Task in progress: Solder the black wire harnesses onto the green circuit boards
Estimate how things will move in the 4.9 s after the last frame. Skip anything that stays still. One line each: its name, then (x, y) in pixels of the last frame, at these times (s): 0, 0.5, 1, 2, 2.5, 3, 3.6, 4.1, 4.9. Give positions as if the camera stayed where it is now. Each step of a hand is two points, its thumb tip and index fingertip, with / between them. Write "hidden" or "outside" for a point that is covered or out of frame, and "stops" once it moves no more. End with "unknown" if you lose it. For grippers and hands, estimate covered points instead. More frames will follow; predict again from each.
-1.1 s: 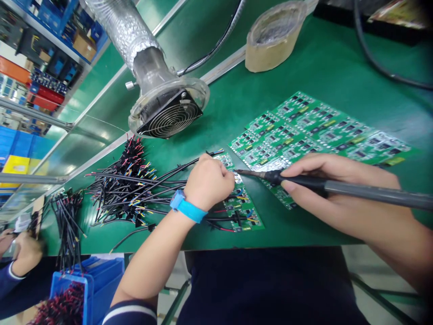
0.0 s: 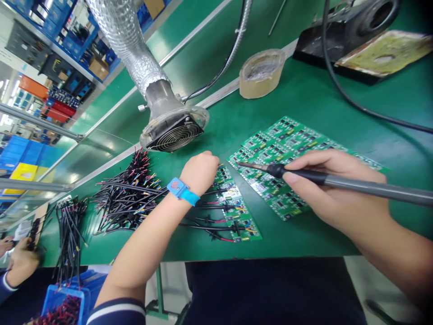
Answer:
soldering iron with grey handle: (323, 179) (321, 181) (301, 183) (304, 180) (299, 182) (301, 179) (295, 181) (305, 176) (291, 178)
black wire harness: (184, 181) (181, 181) (176, 183) (180, 182) (181, 182) (181, 181) (198, 187) stops
left hand: (214, 166)/(216, 170) (208, 155)/(209, 155) (225, 175)/(223, 182) (225, 175)/(221, 185) (223, 175)/(220, 184) (224, 175)/(220, 183) (228, 175)/(221, 180) (227, 175)/(219, 178) (227, 174)/(218, 176)
right hand: (286, 171)/(288, 169) (285, 173)/(286, 171) (272, 178)/(273, 177) (275, 174)/(275, 173) (268, 177)/(270, 176) (275, 173)/(275, 172) (268, 178)/(266, 173) (272, 172)/(273, 170) (268, 174)/(264, 170)

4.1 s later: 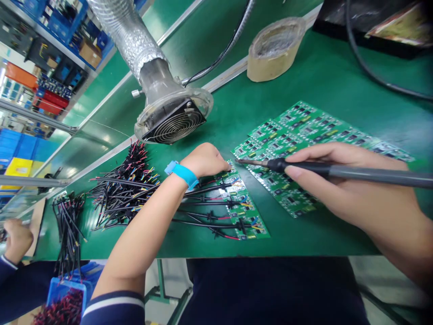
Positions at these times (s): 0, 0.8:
soldering iron with grey handle: (326, 170) (309, 172)
right hand: (287, 165)/(285, 162) (282, 168)/(275, 163)

